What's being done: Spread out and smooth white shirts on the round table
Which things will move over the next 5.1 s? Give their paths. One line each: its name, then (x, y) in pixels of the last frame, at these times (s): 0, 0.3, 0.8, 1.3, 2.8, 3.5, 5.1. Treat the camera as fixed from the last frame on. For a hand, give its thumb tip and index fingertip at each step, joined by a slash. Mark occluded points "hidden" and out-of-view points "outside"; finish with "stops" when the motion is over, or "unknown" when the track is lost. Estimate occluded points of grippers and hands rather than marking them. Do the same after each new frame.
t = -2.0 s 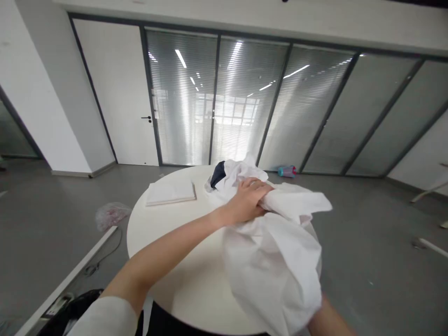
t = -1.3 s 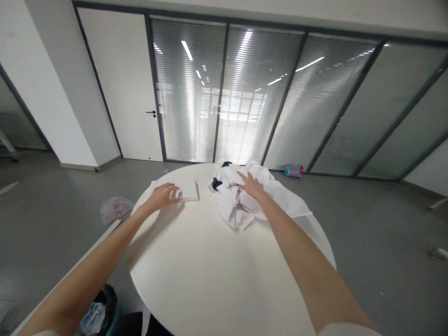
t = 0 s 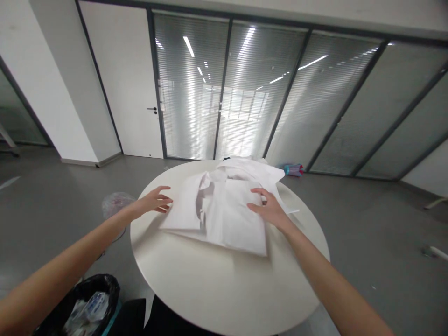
white long-sleeved shirt: (218, 215) (223, 224) (227, 220) (223, 223) (234, 211) (230, 214) (227, 229)
left hand: (175, 199)/(173, 189) (208, 215)/(208, 212) (151, 196)/(153, 192) (209, 221)/(210, 214) unknown
right hand: (249, 204)/(252, 192) (237, 217)/(223, 213) (302, 215)/(294, 219) (237, 209)/(230, 203) (282, 180)/(280, 172) (232, 198)/(232, 181) (265, 234)/(252, 209)

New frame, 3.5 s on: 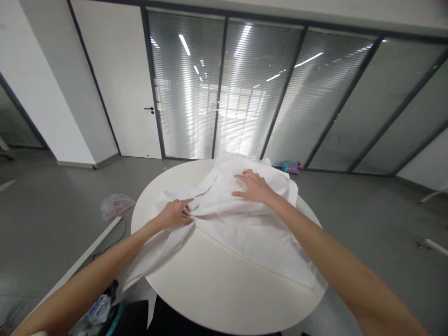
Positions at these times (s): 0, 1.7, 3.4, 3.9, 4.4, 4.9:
white long-sleeved shirt: (231, 213) (228, 227) hidden (181, 182) (188, 179) (188, 170)
crumpled white shirt: (253, 176) (253, 176) hidden (197, 175) (202, 173) (201, 187)
dark navy garment: hidden hidden hidden hidden (153, 159) (160, 176)
left hand: (190, 220)/(195, 203) (228, 187)/(231, 183) unknown
right hand: (232, 197)/(232, 180) (267, 233)/(253, 208) unknown

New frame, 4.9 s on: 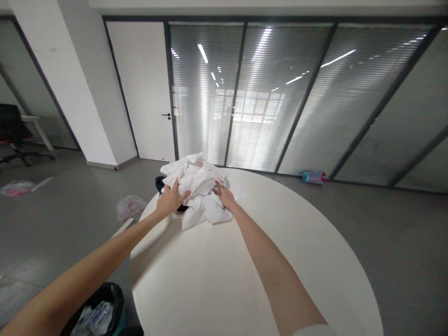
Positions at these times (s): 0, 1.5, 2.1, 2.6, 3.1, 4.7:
white long-sleeved shirt: (196, 185) (200, 182) (200, 182) (200, 182) (203, 182) (302, 240)
crumpled white shirt: (210, 205) (219, 203) stops
dark navy garment: (167, 191) (175, 197) stops
left hand: (188, 191)/(176, 181) (226, 283)/(247, 257) unknown
right hand: (214, 190)/(216, 181) (260, 291)/(247, 251) unknown

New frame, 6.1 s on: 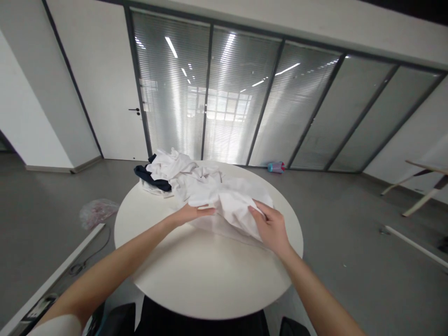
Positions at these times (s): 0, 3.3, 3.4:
white long-sleeved shirt: (231, 207) (216, 217) (216, 234)

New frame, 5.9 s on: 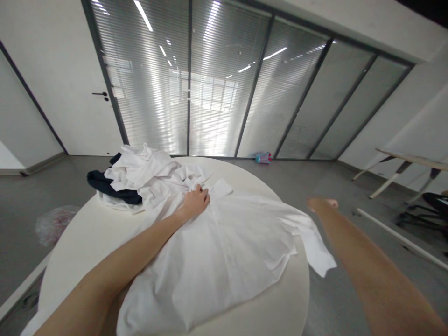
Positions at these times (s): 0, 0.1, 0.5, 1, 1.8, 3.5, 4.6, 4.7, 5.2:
white long-sleeved shirt: (217, 252) (218, 252) (206, 259) (204, 259) (213, 255) (235, 304) (212, 285) (210, 282) (197, 264)
left hand: (209, 196)/(207, 192) (209, 196)/(207, 193) (208, 195)/(200, 186) (206, 195)/(205, 193) outside/(142, 302) (120, 284)/(127, 288) (79, 306)/(103, 275) (72, 278)/(90, 254) (83, 219)/(87, 219)

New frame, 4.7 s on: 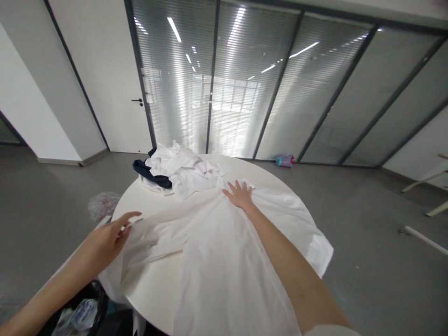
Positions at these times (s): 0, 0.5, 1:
white long-sleeved shirt: (225, 257) (215, 244) (212, 247)
left hand: (130, 229)/(139, 217) (133, 194)/(135, 194) (217, 194)/(222, 193)
right hand: (223, 190)/(228, 183) (219, 180)/(226, 176) (226, 176)/(229, 172)

